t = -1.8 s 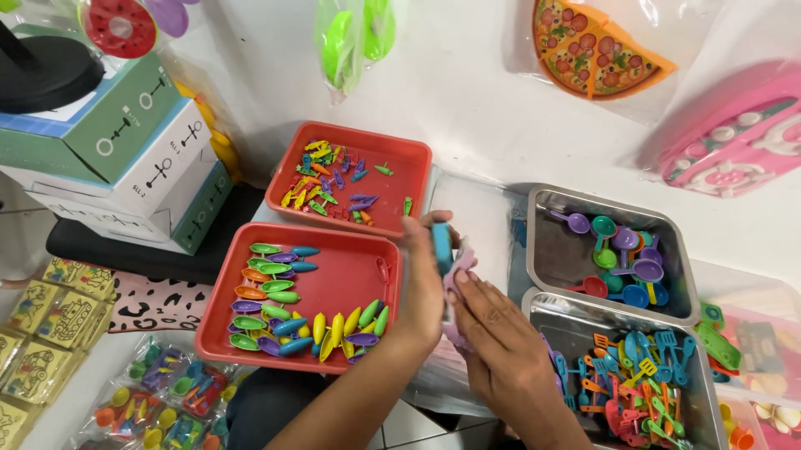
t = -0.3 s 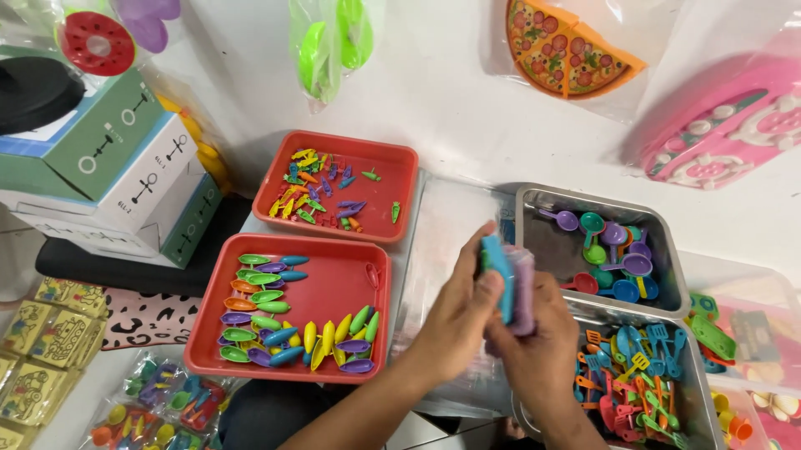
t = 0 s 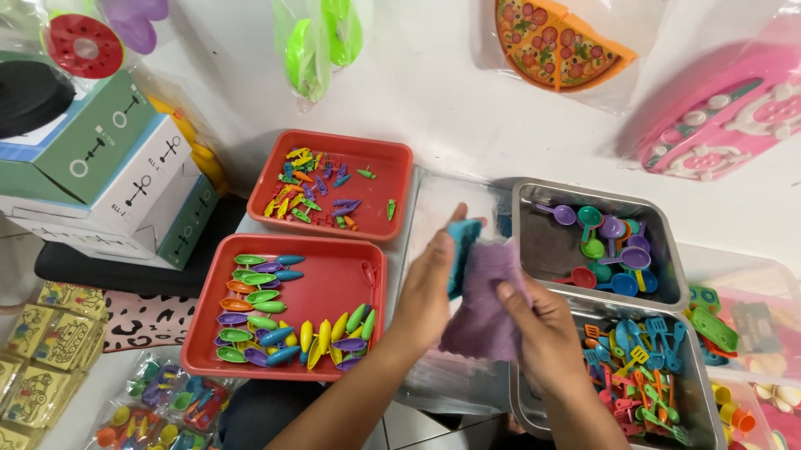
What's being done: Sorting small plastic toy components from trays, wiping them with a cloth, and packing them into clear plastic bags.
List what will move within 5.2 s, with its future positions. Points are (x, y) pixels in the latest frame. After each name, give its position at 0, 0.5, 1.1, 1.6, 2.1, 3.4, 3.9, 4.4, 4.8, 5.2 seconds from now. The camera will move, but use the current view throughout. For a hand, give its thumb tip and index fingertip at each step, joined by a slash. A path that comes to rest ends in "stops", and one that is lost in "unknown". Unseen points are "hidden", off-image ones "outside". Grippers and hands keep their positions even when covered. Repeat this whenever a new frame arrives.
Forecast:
blue toy stove: (461, 254) (474, 268) (472, 266) (486, 256) (482, 256) (493, 286) (475, 270) (461, 257) (457, 257) (473, 252)
purple cleaning cloth: (488, 301) (503, 267) (499, 280) (491, 282) (484, 285) (533, 276) (535, 294) (489, 314) (475, 312) (480, 299)
left hand: (439, 240)/(465, 205) (445, 237)/(491, 224) (440, 239)/(488, 222) (456, 248)/(499, 230) (453, 244)/(493, 228) (470, 261)/(515, 256) (441, 239)/(490, 225) (425, 227)/(478, 210) (427, 234)/(475, 210) (446, 247)/(486, 217)
right hand: (503, 291)/(487, 273) (497, 304)/(488, 269) (499, 305)/(498, 272) (479, 311)/(469, 290) (478, 319)/(463, 297) (542, 293)/(541, 266) (558, 287)/(551, 260) (507, 315)/(497, 284) (483, 315)/(466, 290) (487, 314)/(473, 286)

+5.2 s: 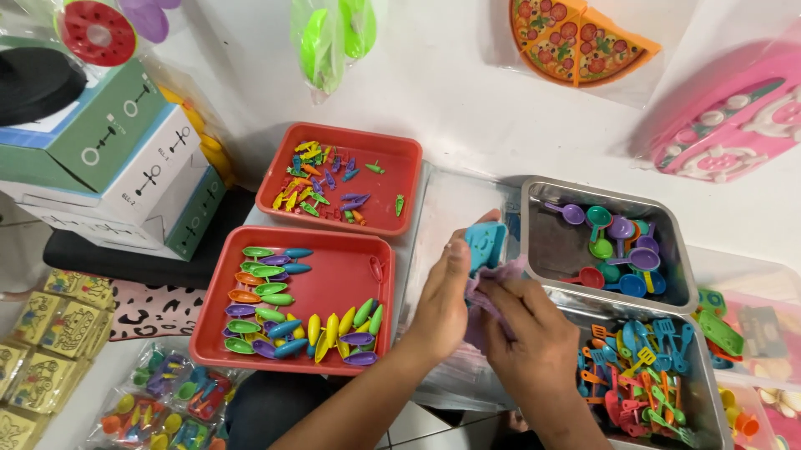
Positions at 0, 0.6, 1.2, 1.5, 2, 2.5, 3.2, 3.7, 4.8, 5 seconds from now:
blue toy stove: (484, 250) (482, 257) (487, 252) (499, 257) (461, 263) (456, 254) (468, 259) (440, 262) (446, 246) (442, 247)
purple cleaning cloth: (489, 297) (481, 336) (490, 292) (499, 308) (531, 294) (483, 281) (475, 325) (553, 276) (464, 305) (481, 294)
left hand: (457, 245)/(498, 215) (452, 247)/(494, 212) (460, 247)/(499, 216) (470, 256)/(510, 229) (463, 239)/(463, 208) (421, 245)/(452, 203) (441, 243)/(492, 215) (409, 219)/(453, 204) (398, 229)/(476, 214) (460, 265)/(496, 262)
right hand: (496, 313)/(483, 284) (479, 332)/(469, 310) (488, 324)/(474, 300) (500, 324)/(486, 303) (563, 282)/(560, 257) (466, 316)/(468, 283) (488, 321)/(485, 281) (602, 255)/(565, 248) (456, 347)/(450, 293) (464, 331)/(472, 272)

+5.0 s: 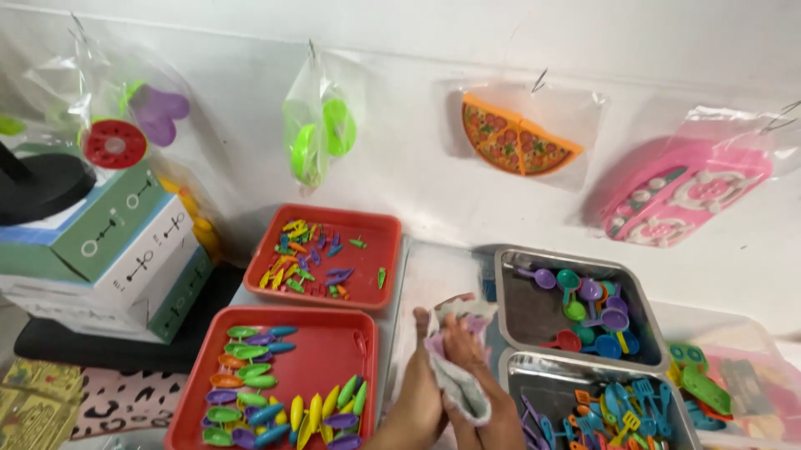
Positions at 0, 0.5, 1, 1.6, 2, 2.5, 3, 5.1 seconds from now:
blue toy stove: (417, 314) (406, 318) (407, 321) (408, 324) (422, 341) (407, 331) (432, 318) (433, 325)
purple cleaning cloth: (456, 356) (428, 368) (451, 362) (422, 387) (507, 371) (480, 361) (551, 339) hidden
left hand: (435, 330)/(468, 326) (357, 297)/(426, 279) (442, 326)/(482, 313) (360, 299)/(433, 283) (371, 291)/(430, 283) (423, 304)/(398, 275) (446, 314)/(436, 276) unknown
right hand: (442, 394)/(446, 336) (426, 406)/(412, 363) (440, 397)/(445, 341) (424, 413)/(412, 365) (526, 358)/(515, 351) (487, 357)/(476, 348) (559, 323)/(564, 331) outside

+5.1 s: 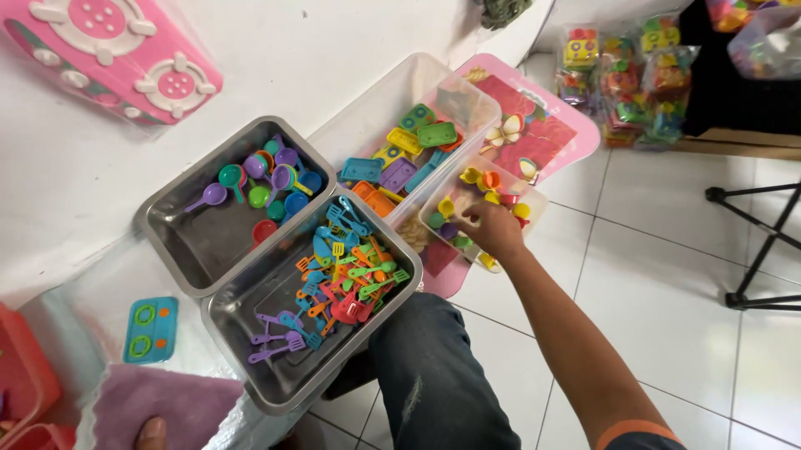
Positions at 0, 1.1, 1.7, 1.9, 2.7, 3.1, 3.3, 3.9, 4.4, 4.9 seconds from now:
purple cleaning cloth: hidden hidden (68, 393) (20, 448) (95, 391) (76, 394) (86, 381) (125, 401) (133, 384) (28, 385)
yellow toy pot: hidden (489, 206) outside (59, 399) (102, 361) (101, 368) (112, 345) (124, 385) (134, 387) (179, 349)
right hand: (461, 226)/(468, 219) (478, 220)/(492, 199) (68, 411)/outside (117, 406)/(63, 365) (156, 365)/(105, 339) (159, 372)/(101, 335) (161, 358)/(99, 314) (175, 387)/(109, 369) (188, 384)/(118, 373) (209, 355)/(169, 336)

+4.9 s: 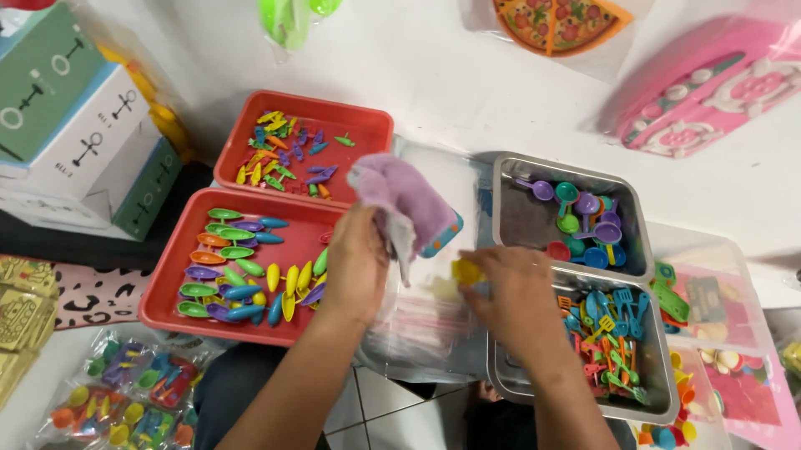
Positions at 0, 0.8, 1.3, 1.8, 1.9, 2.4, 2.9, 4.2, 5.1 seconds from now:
purple cleaning cloth: (400, 206) (405, 202) (415, 222) (459, 249) (470, 269) (474, 276) (469, 288) (442, 252) (468, 264)
yellow toy pot: (467, 271) (445, 289) stops
purple toy saucepan: (541, 190) (541, 190) (518, 210) (485, 238) (501, 250) hidden hidden (473, 254) (525, 236)
left hand: (372, 208)/(402, 208) (383, 204)/(395, 203) (391, 226)/(402, 241) (415, 245)/(471, 234) (414, 252)/(473, 231) (458, 281)/(472, 254) (456, 296)/(474, 264) (454, 255)/(477, 248) (460, 255)/(456, 268)
right hand: (463, 291)/(462, 255) (559, 207)/(560, 211) (525, 199)/(522, 193) (503, 249)/(508, 242) (515, 256)/(520, 247) (494, 281)/(496, 271) (491, 276)/(490, 265) (463, 282)/(462, 268) (537, 226)/(528, 219)

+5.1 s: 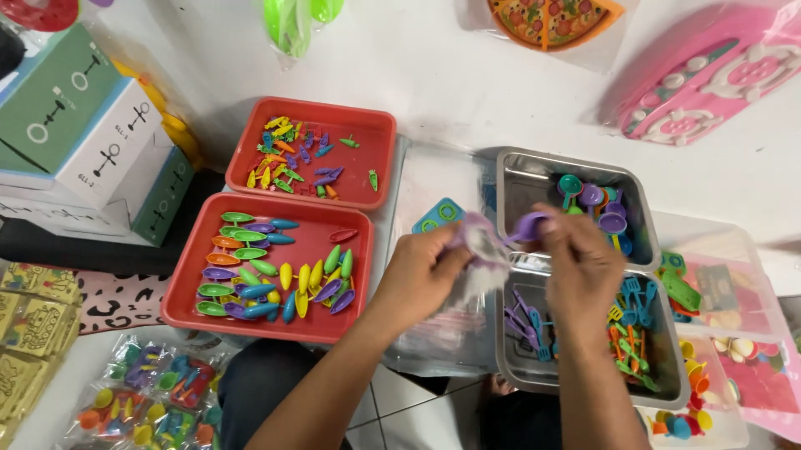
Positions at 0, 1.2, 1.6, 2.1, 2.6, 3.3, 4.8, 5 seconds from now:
purple cleaning cloth: (477, 256) (385, 214) (418, 225) (452, 240) (478, 264) (493, 277) (478, 258) (482, 259)
purple toy saucepan: (531, 228) (465, 241) (465, 241) (465, 241) (465, 241) (465, 241) hidden hidden
bunch of purple toy utensils: (521, 324) (521, 324) (582, 268) (492, 228) (516, 266) (526, 265) (516, 230) (516, 234)
left hand: (469, 248)/(465, 260) (344, 191)/(371, 182) (399, 203)/(422, 196) (451, 229)/(455, 222) (483, 263)/(483, 249) (492, 276)/(473, 286) (485, 245)/(471, 267) (479, 254)/(470, 278)
right hand: (543, 218)/(534, 212) (527, 324)/(531, 315) (580, 267)/(581, 240) (487, 236)/(493, 220) (499, 256)/(497, 243) (504, 257)/(500, 248) (502, 251)/(507, 236) (506, 250)/(511, 235)

